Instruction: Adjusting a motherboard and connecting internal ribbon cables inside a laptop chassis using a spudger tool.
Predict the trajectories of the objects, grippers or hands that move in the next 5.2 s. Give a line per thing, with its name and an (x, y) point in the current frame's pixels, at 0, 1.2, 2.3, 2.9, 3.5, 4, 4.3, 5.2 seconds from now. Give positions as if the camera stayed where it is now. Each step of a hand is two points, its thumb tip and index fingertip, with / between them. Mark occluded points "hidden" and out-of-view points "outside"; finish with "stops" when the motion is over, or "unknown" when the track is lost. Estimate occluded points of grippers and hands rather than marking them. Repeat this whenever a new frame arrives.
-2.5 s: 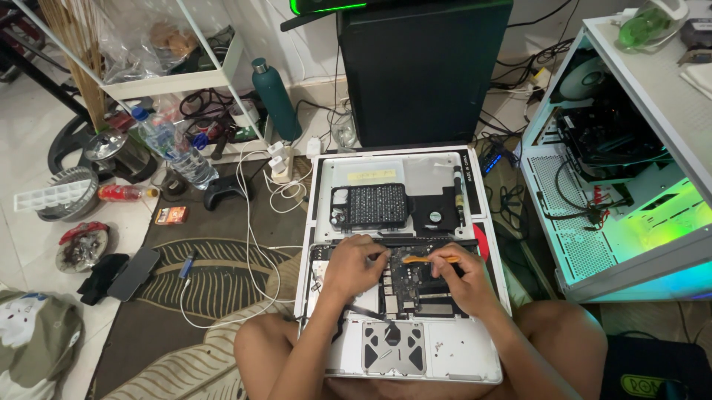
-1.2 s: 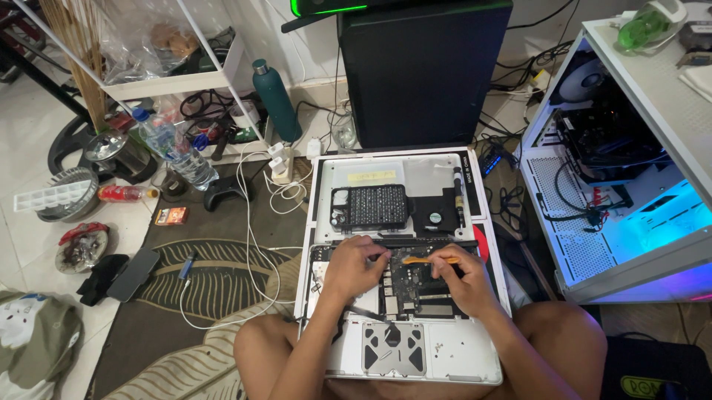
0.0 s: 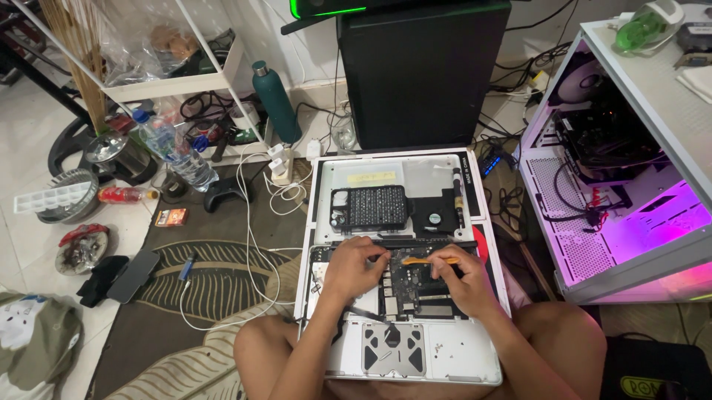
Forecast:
small orange brush-like spudger tool: (429, 261) (429, 260) (429, 259) (421, 259) stops
right hand: (435, 259)/(428, 264) (434, 259)/(427, 263) (436, 257)/(428, 262) (424, 254)/(421, 267) stops

